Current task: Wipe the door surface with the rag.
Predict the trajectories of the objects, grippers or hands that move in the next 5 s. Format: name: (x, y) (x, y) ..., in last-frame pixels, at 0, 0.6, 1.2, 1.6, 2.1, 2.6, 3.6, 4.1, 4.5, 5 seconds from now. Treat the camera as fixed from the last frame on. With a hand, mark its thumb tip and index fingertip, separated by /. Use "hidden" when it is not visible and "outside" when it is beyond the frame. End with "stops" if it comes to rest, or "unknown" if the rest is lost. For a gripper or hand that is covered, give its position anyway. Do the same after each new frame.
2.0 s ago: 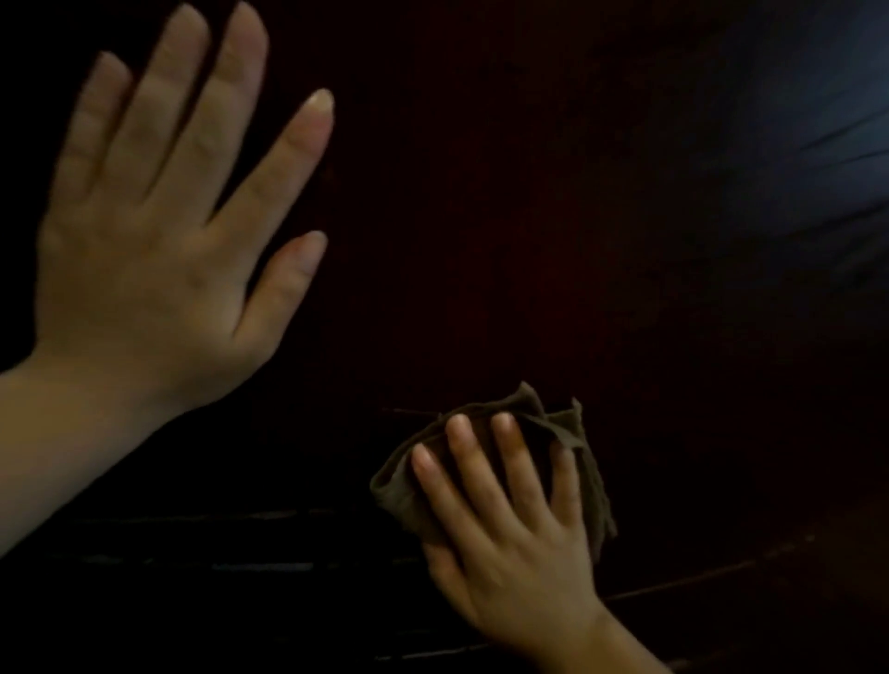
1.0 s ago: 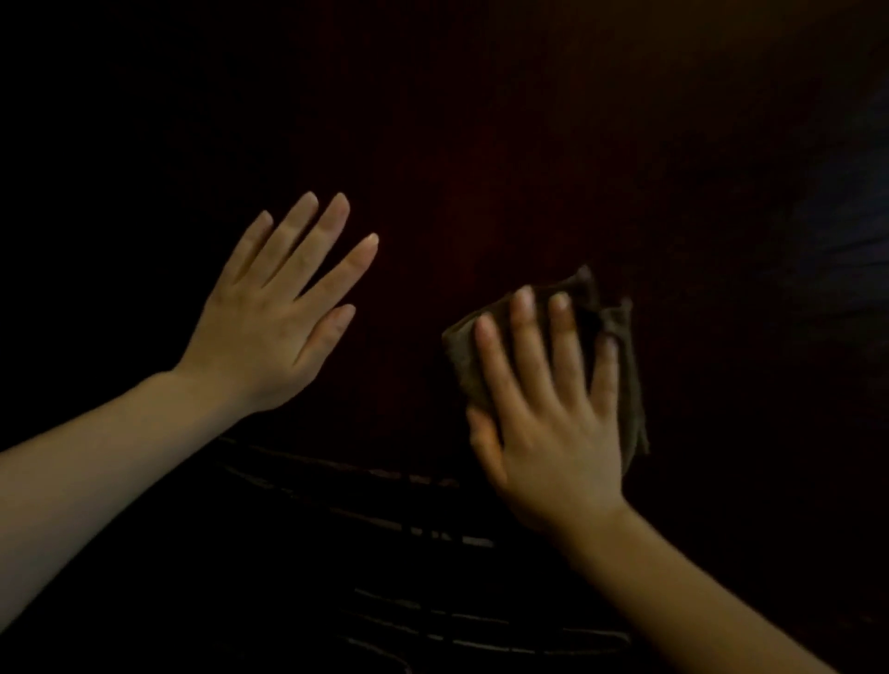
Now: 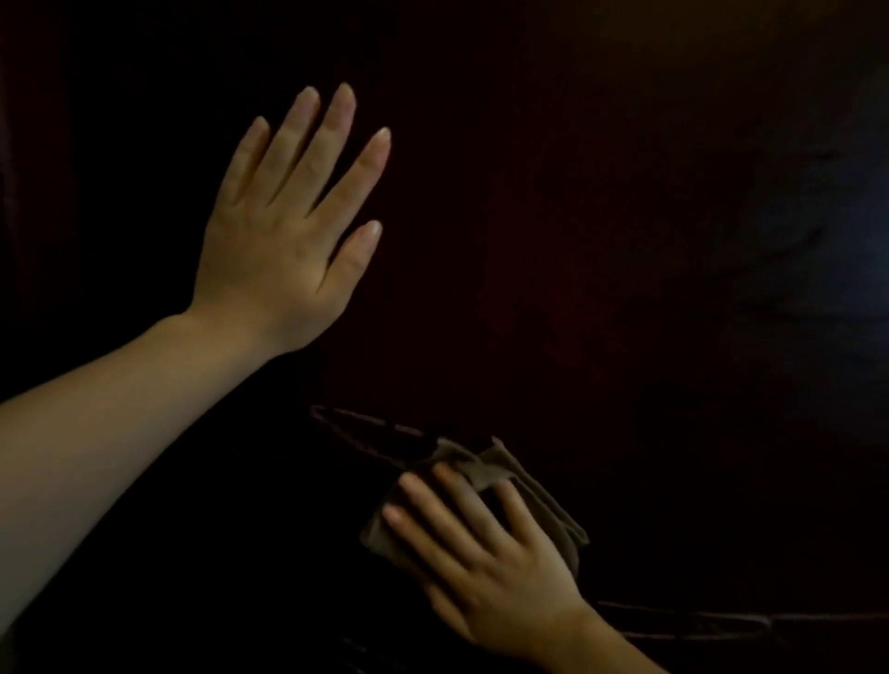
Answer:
olive-brown rag: (475, 517) (398, 467) (371, 479) (431, 474) (495, 506) (567, 520) (610, 550) (824, 564) outside outside
left hand: (375, 212)/(375, 117) (341, 249)/(351, 168) (333, 248)/(345, 170) (327, 304)/(319, 222) (340, 360)/(320, 281) (378, 428)/(367, 354) (517, 533)/(548, 469) (609, 510)/(619, 422) (746, 475)/(774, 388) (758, 487)/(776, 402)
right hand: (422, 571)/(393, 487) (344, 520)/(315, 438) (328, 534)/(296, 461) (373, 526)/(355, 444) (440, 553)/(421, 479) (506, 562)/(498, 486) (542, 564)/(582, 497) (741, 546)/(844, 505) outside outside

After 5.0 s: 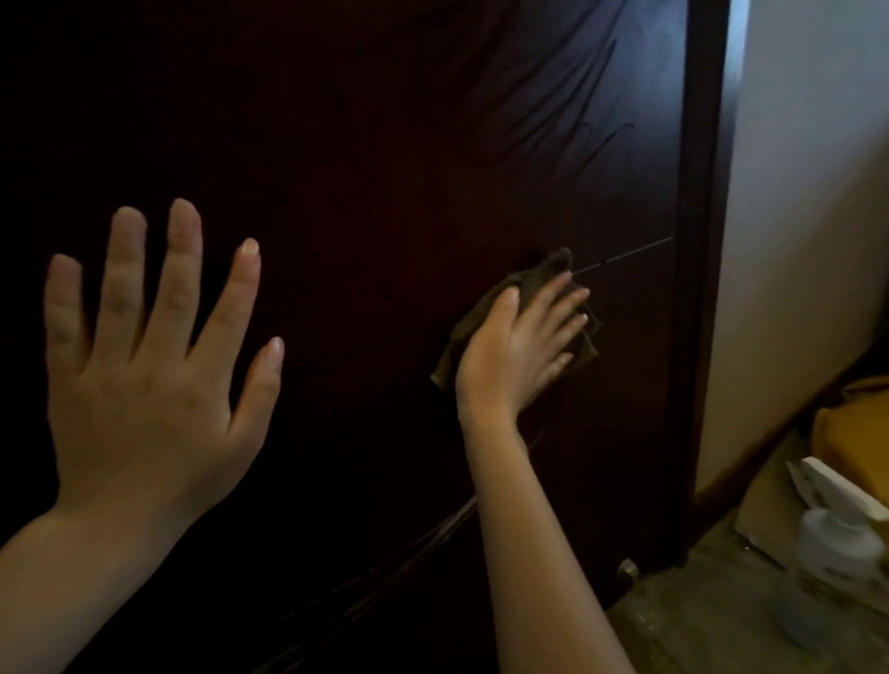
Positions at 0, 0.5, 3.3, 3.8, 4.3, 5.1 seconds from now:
olive-brown rag: (517, 325) (576, 405) hidden hidden (180, 655) outside
left hand: (283, 341)/(245, 237) (363, 323)/(352, 226) outside/(24, 474) outside outside outside
right hand: (517, 290)/(570, 271) (584, 373)/(622, 366) unknown

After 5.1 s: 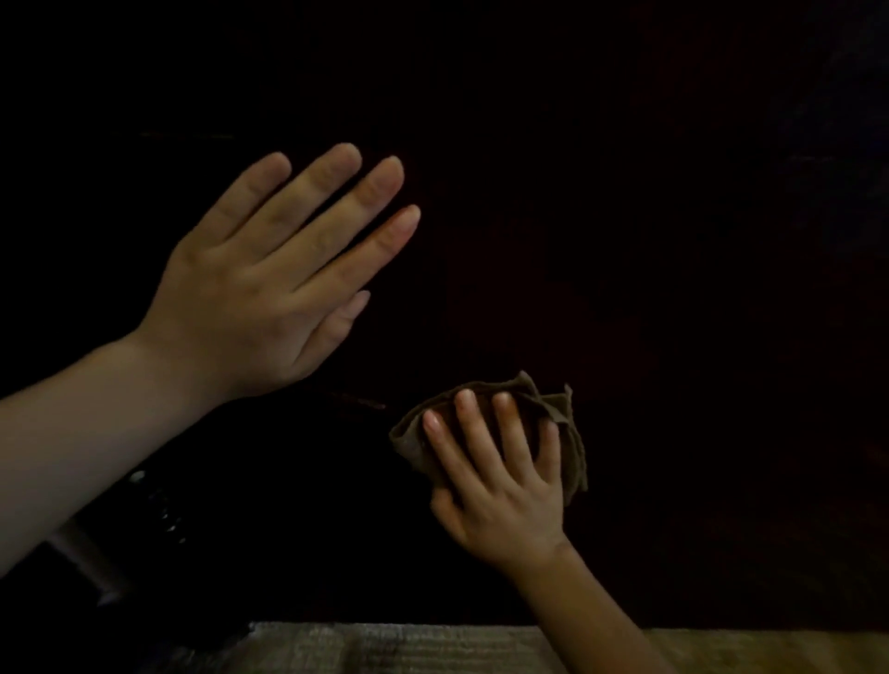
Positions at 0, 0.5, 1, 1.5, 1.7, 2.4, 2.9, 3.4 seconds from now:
olive-brown rag: (495, 438) (472, 385) (402, 376) (394, 404) (434, 325) outside outside outside
left hand: (363, 274)/(408, 187) (292, 226)/(303, 109) (290, 219)/(302, 112) (288, 223)/(299, 117) (293, 226)/(304, 117) outside/(825, 356) outside outside
right hand: (435, 465)/(431, 399) (395, 403)/(421, 325) (339, 400)/(334, 318) (338, 439)/(305, 365) (369, 368)/(352, 279) outside outside outside

